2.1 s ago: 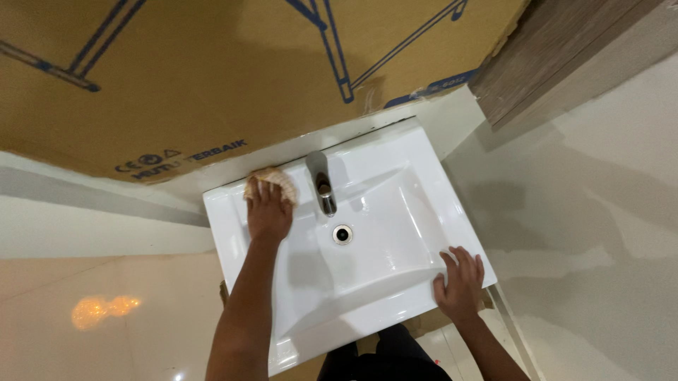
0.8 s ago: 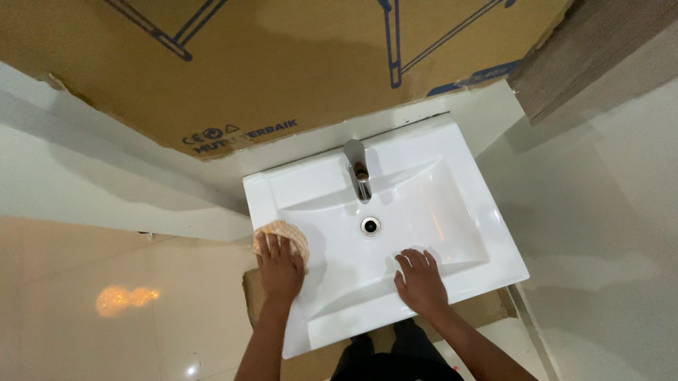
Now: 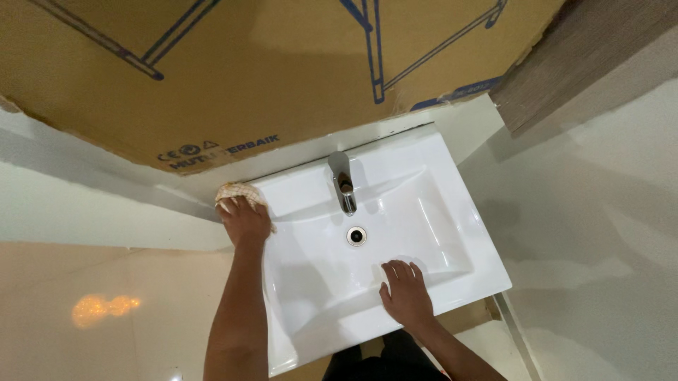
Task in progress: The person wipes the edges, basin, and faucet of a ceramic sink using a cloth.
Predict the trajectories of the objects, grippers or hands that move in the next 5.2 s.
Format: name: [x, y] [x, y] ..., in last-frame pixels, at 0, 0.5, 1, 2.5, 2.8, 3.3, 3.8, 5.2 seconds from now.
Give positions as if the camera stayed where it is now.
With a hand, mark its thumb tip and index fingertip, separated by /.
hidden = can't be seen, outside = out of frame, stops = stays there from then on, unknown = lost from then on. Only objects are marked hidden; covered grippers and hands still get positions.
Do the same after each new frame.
orange and white cloth: [240, 199] [250, 192] [241, 195] [293, 322] [366, 307] [341, 319] [294, 323] [329, 312]
left hand: [259, 203]/[237, 194] [269, 202]/[254, 188] [254, 197]/[230, 193] [321, 337]/[305, 317] [378, 327]/[367, 300] [346, 356]/[325, 316] [288, 350]/[267, 326] [278, 294]/[259, 282]
right hand: [384, 285]/[387, 265] [383, 284]/[386, 265] [385, 284]/[388, 266] [396, 286]/[395, 271] [407, 280]/[401, 269] [345, 338]/[339, 303] [293, 331]/[288, 307] [321, 319]/[327, 303]

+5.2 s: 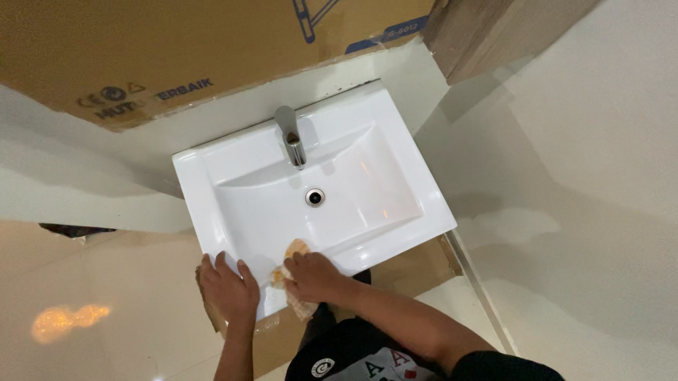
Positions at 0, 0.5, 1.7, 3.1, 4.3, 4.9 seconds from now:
orange and white cloth: [296, 275] [354, 254] [436, 201] [358, 201] [382, 211] [434, 199]
right hand: [287, 283]/[293, 267] [354, 253]/[353, 243] [443, 189]/[454, 189] [369, 227]/[359, 203] [394, 224]/[401, 217] [427, 218]/[437, 203]

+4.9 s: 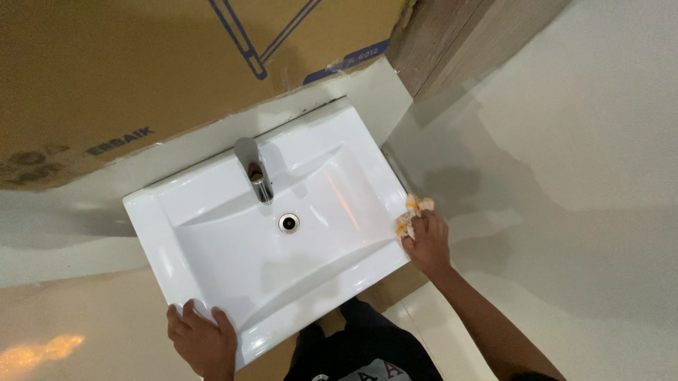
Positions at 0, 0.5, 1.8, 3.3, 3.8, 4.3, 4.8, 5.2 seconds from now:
orange and white cloth: [413, 216] [373, 160] [340, 124] [350, 126] [381, 164] [406, 237] [322, 297] [356, 218]
right hand: [408, 236]/[416, 220] [367, 174]/[376, 152] [327, 144]/[330, 121] [345, 132]/[360, 110] [380, 165]/[391, 158] [398, 261]/[407, 229] [318, 293]/[326, 279] [376, 232]/[370, 219]

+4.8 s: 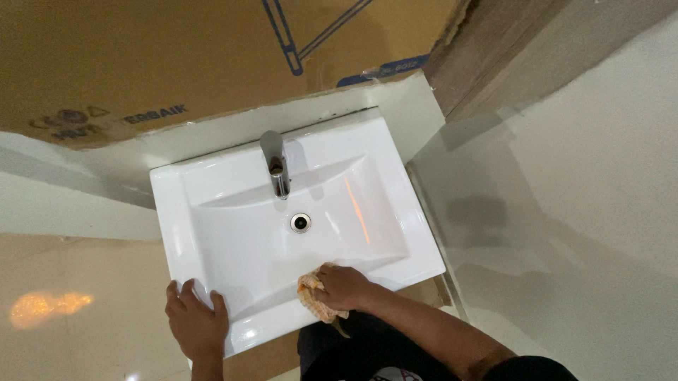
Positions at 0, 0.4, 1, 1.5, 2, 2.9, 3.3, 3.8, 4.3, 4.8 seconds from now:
orange and white cloth: [319, 296] [364, 224] [334, 186] [205, 218] [213, 190] [285, 139] [355, 118] [333, 126] [323, 132] [359, 127]
right hand: [315, 291]/[325, 279] [382, 240]/[378, 226] [338, 198]/[335, 181] [213, 241]/[202, 212] [244, 205]/[221, 193] [288, 164]/[288, 137] [354, 145]/[362, 118] [328, 152]/[337, 126] [323, 157]/[324, 131] [355, 155]/[365, 129]

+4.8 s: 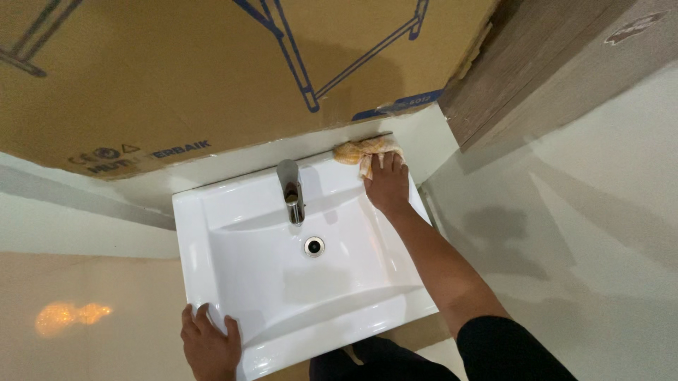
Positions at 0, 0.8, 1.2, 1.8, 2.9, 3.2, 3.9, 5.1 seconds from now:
orange and white cloth: [371, 152] [338, 157] [325, 165] [374, 175] [327, 303] [266, 334] [291, 325] [195, 251]
left hand: [229, 317]/[201, 306] [226, 318]/[199, 306] [226, 319]/[200, 307] [223, 319]/[197, 308] [221, 319]/[195, 306] [217, 320]/[201, 306] [200, 325]/[199, 307] [214, 330]/[192, 309]
right hand: [366, 180]/[377, 154] [329, 178]/[343, 151] [327, 189]/[330, 164] [379, 207]/[378, 176] [317, 335]/[323, 302] [263, 372]/[257, 334] [286, 360]/[284, 321] [197, 282]/[179, 252]

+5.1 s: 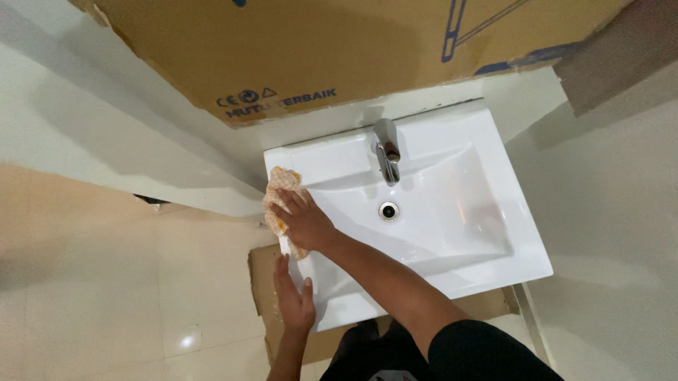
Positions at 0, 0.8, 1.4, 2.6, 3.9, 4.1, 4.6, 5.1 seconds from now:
orange and white cloth: [285, 204] [289, 167] [345, 145] [322, 153] [367, 164] [411, 155] [406, 138] [444, 132]
right hand: [286, 234]/[272, 204] [287, 191]/[278, 160] [329, 174]/[338, 143] [312, 182]/[314, 151] [392, 183]/[386, 164] [401, 178]/[404, 150] [391, 164]/[395, 137] [435, 153]/[448, 128]

